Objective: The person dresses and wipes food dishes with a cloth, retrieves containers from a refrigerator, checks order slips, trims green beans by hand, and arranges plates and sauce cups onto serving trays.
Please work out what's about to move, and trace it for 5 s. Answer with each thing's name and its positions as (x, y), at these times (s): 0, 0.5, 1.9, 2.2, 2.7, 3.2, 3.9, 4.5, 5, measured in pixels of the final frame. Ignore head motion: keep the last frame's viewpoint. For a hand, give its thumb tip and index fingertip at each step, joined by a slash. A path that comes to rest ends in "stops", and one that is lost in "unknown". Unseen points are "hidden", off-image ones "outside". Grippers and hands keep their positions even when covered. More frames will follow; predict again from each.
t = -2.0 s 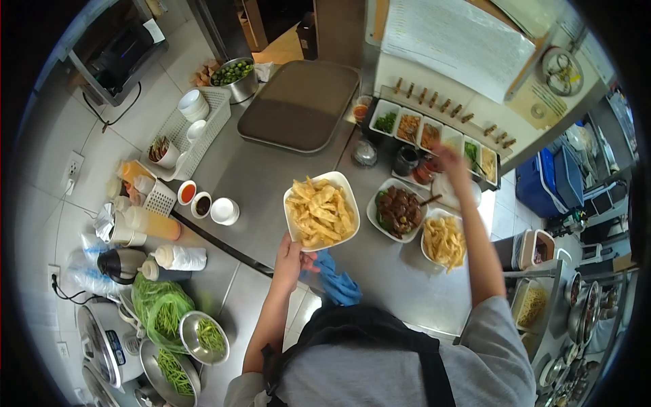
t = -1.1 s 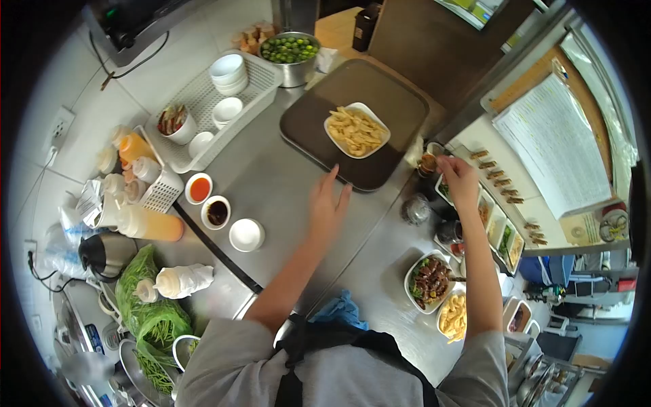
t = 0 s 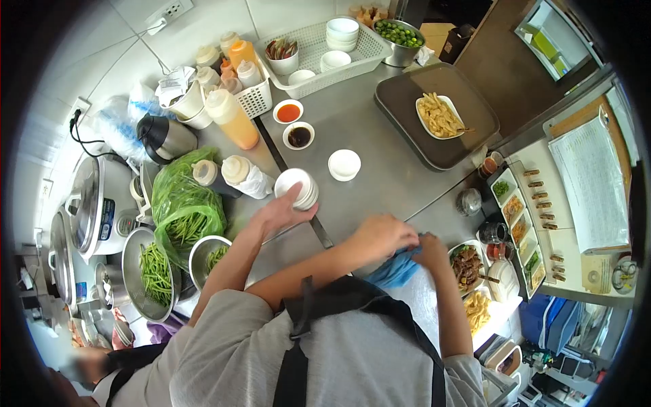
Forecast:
blue cloth: (395, 268) (427, 239) (427, 239) (427, 239) (427, 239) (427, 239) (427, 239) (427, 239) (413, 261)
short stack of small white cups: (344, 165) (340, 163) (358, 57) (358, 57) (358, 57) (358, 57) hidden hidden hidden
stack of white sauce dishes: (296, 189) (296, 189) (312, 121) (303, 49) (303, 63) (299, 70) stops
short stack of small white cups: hidden hidden (310, 185) (310, 185) (310, 185) (310, 185) (362, 43) (360, 54) (360, 54)
left hand: (400, 236)/(415, 219) (359, 262)/(371, 225) (335, 158)/(316, 122) (326, 65)/(291, 49) (314, 75)/(289, 60) (322, 169)/(341, 143) (372, 59)/(354, 36) (408, 118)/(406, 115) (397, 261)/(397, 256)
right hand: (415, 259)/(413, 249) (349, 183)/(341, 143) (365, 89)/(368, 68) (373, 220)/(373, 204) (376, 237)/(378, 224) (377, 237)/(377, 228) (379, 237)/(379, 231) (398, 245)/(406, 235) (410, 276)/(418, 276)

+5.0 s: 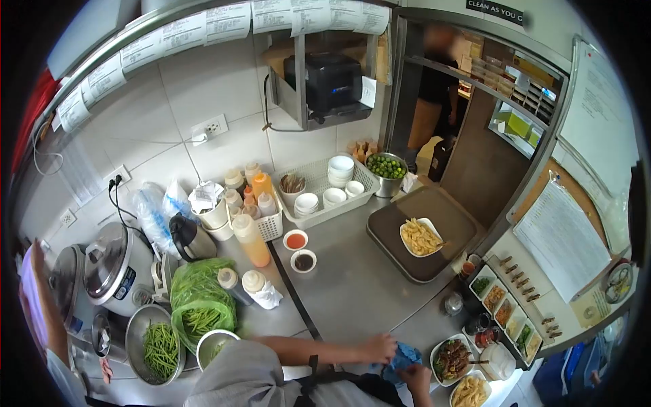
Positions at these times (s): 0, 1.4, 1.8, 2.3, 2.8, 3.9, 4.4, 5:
white sauce cup: hidden (331, 196) (333, 243) stops
squeeze bottle of brown sauce: (251, 212) (251, 212) (251, 212) (248, 211) (250, 210) (366, 241) (368, 238) (355, 244)
left hand: (386, 361)/(386, 356) (334, 215)/(331, 211) (337, 262)/(332, 250) (302, 321)/(303, 310) stops
right hand: (400, 371)/(408, 371) (353, 359)/(351, 349) (346, 322)/(342, 314) (252, 211)/(258, 205) (248, 221)/(262, 211) (365, 249)/(359, 236) (363, 236)/(359, 233) (346, 247)/(352, 228)

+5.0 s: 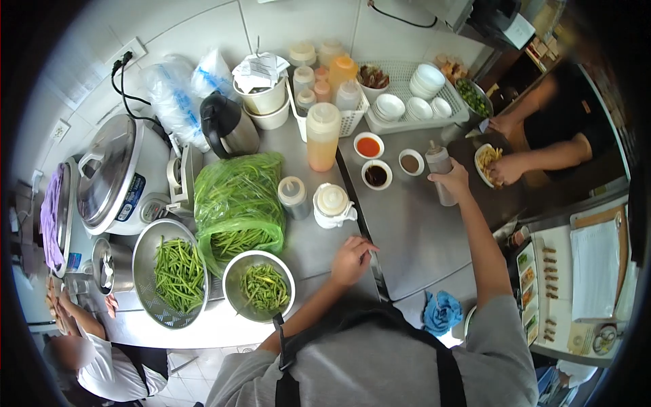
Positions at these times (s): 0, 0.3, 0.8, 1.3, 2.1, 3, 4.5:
squeeze bottle of brown sauce: (442, 175) (400, 80) (339, 74) (329, 94) stops
paper order slip: hidden hidden hidden hidden (457, 101) (404, 255) (401, 247)
left hand: (368, 253)/(375, 249) (368, 255)/(376, 252) (371, 257)/(378, 253) (370, 257)/(379, 254) (371, 259)/(379, 256) (376, 263)/(380, 260) (389, 264)/(394, 247)
right hand: (434, 176)/(443, 156) (385, 93)/(400, 69) (330, 82)/(358, 54) (336, 84)/(333, 61) (480, 139)/(483, 129) (405, 272)/(412, 264) (397, 259)/(400, 259)

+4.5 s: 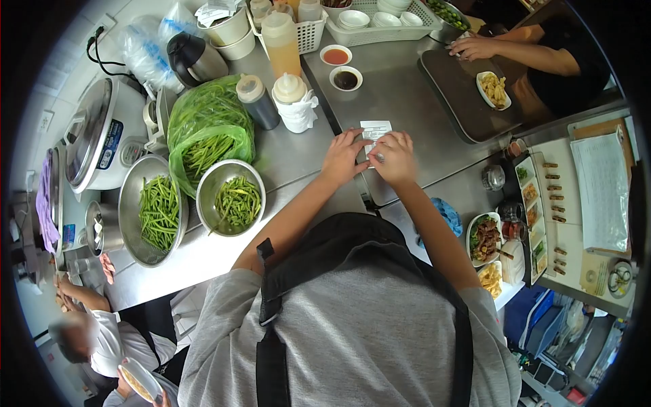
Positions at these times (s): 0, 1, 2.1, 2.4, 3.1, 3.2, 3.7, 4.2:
left hand: (368, 163)/(370, 142) (366, 168)/(364, 143) (370, 160)/(369, 136) (370, 159)/(370, 138) (371, 159)/(373, 139) (369, 161)/(371, 141) (362, 212)/(362, 182) (322, 292)/(325, 283)
right hand: (375, 156)/(378, 155) (392, 156)/(394, 149) unknown

